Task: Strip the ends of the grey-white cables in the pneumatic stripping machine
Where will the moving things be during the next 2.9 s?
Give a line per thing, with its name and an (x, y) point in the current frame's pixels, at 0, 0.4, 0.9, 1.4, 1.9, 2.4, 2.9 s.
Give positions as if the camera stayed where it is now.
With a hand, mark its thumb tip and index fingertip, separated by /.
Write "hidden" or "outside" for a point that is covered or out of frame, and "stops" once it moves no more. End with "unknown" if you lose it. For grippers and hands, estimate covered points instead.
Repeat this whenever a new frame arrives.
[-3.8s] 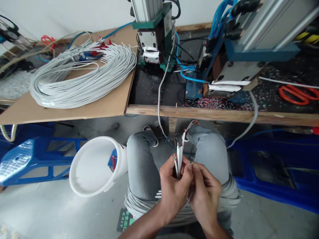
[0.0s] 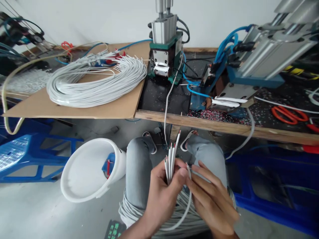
bunch of grey-white cables: (170, 165) (179, 163) (176, 160) (181, 170) (189, 179) (187, 187) (178, 171)
grey-white cable: hidden hidden (201, 203) (203, 211) (200, 215) (200, 219) (182, 213)
left hand: (183, 168)/(185, 171) (180, 170)/(186, 175) (182, 165)/(182, 172) (188, 177)/(187, 181) (185, 195)/(187, 195) (182, 197)/(190, 206) (185, 176)/(182, 182)
right hand: (193, 189)/(189, 183) (198, 163)/(194, 152) (199, 170)/(194, 178) (190, 183)/(188, 191) (193, 198)/(192, 205) (193, 200)/(195, 208) (188, 179)/(186, 193)

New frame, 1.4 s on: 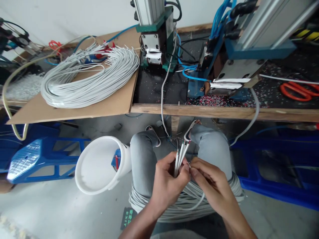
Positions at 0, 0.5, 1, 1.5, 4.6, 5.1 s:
bunch of grey-white cables: (179, 159) (189, 168) (187, 175) (178, 161) hidden (174, 155)
grey-white cable: (202, 197) (200, 200) (200, 204) (183, 199) (213, 127) (196, 189)
left hand: (187, 166)/(186, 170) (186, 183)/(186, 183) (182, 185)/(190, 192) (185, 165)/(183, 171) unknown
right hand: (190, 172)/(188, 179) (193, 185)/(192, 191) (193, 186)/(196, 194) (188, 168)/(187, 181) (227, 97)/(230, 84) (195, 176)/(190, 173)

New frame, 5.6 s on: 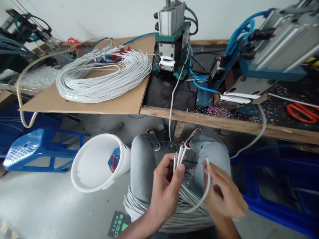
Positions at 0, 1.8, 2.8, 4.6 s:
bunch of grey-white cables: (179, 158) (139, 139) (171, 151) (194, 143)
left hand: (184, 164)/(186, 164) (147, 125)/(148, 144) (133, 191)/(137, 191) (167, 149)/(173, 140)

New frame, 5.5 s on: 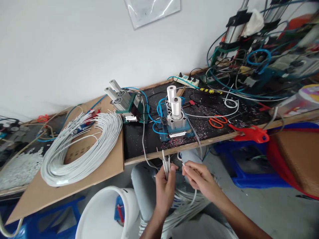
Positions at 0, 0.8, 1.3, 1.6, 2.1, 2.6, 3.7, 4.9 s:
bunch of grey-white cables: (166, 166) (173, 176) (174, 173) (173, 173) (171, 174) (167, 169) (158, 173) (159, 175)
grey-white cable: (195, 191) (201, 210) (206, 213) (205, 212) (194, 201) (190, 195) (182, 164) (181, 164)
left hand: (173, 166)/(177, 170) (186, 182)/(183, 183) (185, 182)/(186, 186) (186, 183)/(185, 186) (181, 173)/(183, 178) (178, 170)/(177, 175) (165, 172)/(167, 177) (166, 175)/(168, 180)
right hand: (187, 167)/(186, 176) (185, 184)/(192, 196) (191, 187)/(195, 197) (189, 187)/(195, 198) (186, 180)/(179, 177) (188, 183)/(179, 176) (183, 145)/(179, 140) (183, 145)/(178, 139)

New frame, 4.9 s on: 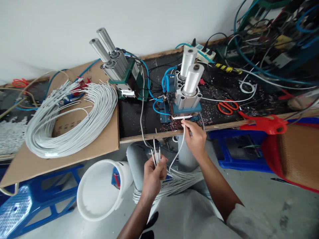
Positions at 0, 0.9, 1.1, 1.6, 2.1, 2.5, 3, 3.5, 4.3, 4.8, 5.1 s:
bunch of grey-white cables: (157, 157) (155, 159) (153, 161) (155, 157) (167, 160) (159, 160) (156, 161) (155, 161) (160, 156) (154, 158) (155, 159)
grey-white cable: (181, 147) (174, 175) (172, 182) (175, 171) hidden hidden hidden hidden hidden hidden hidden
grey-white cable: hidden hidden hidden hidden (171, 159) (175, 167) (174, 170) (175, 169) (176, 181) (180, 148) (180, 147)
left hand: (164, 157)/(165, 162) (166, 158)/(167, 157) (165, 160)/(166, 160) (159, 159)/(167, 159) (170, 164)/(175, 172) (166, 160)/(169, 164) (167, 165)/(166, 168) (167, 164)/(167, 168) (169, 157)/(169, 159) (163, 159)/(163, 162) (164, 160)/(164, 163)

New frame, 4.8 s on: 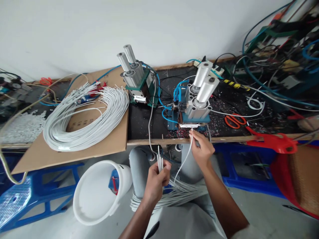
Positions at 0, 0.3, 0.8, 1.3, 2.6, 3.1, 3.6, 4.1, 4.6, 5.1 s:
bunch of grey-white cables: (160, 163) (161, 163) (163, 165) (163, 165) (160, 168) (166, 162) (160, 159) (161, 165) (165, 168) (159, 164)
grey-white cable: hidden hidden hidden hidden hidden hidden (185, 170) (180, 178) (178, 182) (181, 177)
left hand: (169, 164)/(169, 167) (170, 165)/(169, 168) (173, 168)/(172, 170) (172, 167)/(172, 171) (170, 169)/(172, 170) (169, 165)/(177, 168) (166, 164)/(172, 164) (171, 169)/(172, 172) (172, 176)/(172, 177) (171, 163)/(173, 168)

